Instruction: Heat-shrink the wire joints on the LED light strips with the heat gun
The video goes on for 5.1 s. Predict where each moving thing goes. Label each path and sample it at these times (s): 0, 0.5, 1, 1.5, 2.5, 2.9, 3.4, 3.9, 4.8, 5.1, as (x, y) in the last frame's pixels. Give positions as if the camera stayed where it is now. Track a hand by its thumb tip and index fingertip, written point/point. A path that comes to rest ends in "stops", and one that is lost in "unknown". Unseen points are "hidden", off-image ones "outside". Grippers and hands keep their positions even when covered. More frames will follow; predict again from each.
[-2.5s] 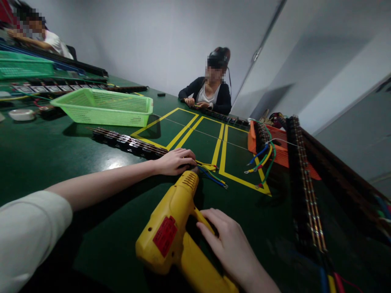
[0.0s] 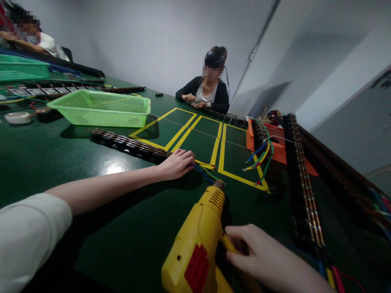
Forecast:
yellow heat gun: (195, 243) (185, 237) (170, 226) (199, 239) (181, 223) (183, 223) (196, 227) (208, 233) (181, 217) (184, 219)
right hand: (232, 256)/(232, 260) (215, 239)/(222, 247) (201, 222)/(204, 229) (229, 248)/(230, 249) (211, 222)/(212, 228) (212, 225)/(207, 220) unknown

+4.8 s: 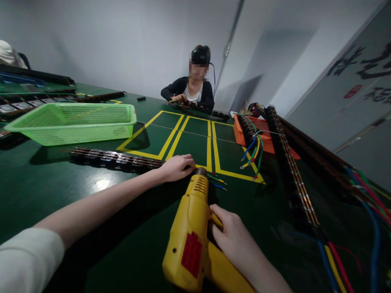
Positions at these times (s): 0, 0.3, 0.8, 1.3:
yellow heat gun: (190, 230) (193, 231) (202, 234) (203, 237)
right hand: (213, 222)/(203, 219) (215, 222)/(206, 217) (221, 225)/(211, 218) (222, 227)/(211, 221)

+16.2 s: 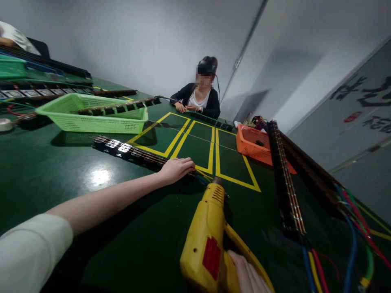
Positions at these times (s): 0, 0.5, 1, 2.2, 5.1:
black LED strip with colored wires: (145, 157) (143, 157) (143, 157) (151, 157) (266, 145)
left hand: (195, 169)/(193, 169) (195, 169)/(193, 169) (191, 164)/(190, 164) (189, 163)/(195, 158) (120, 116)/(112, 106)

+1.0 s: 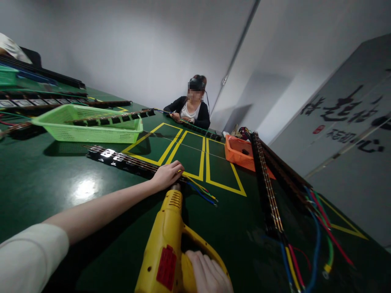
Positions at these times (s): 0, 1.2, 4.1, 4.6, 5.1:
yellow heat gun: hidden (178, 210) (178, 210) (178, 210) (167, 228)
black LED strip with colored wires: (137, 166) (145, 166) (249, 154) stops
black LED strip with colored wires: (115, 119) (115, 119) (118, 121) (133, 114) (131, 161)
left hand: (183, 172)/(183, 172) (182, 170)/(186, 166) (115, 126)/(108, 118) (128, 117)/(124, 103) (121, 168)/(120, 157)

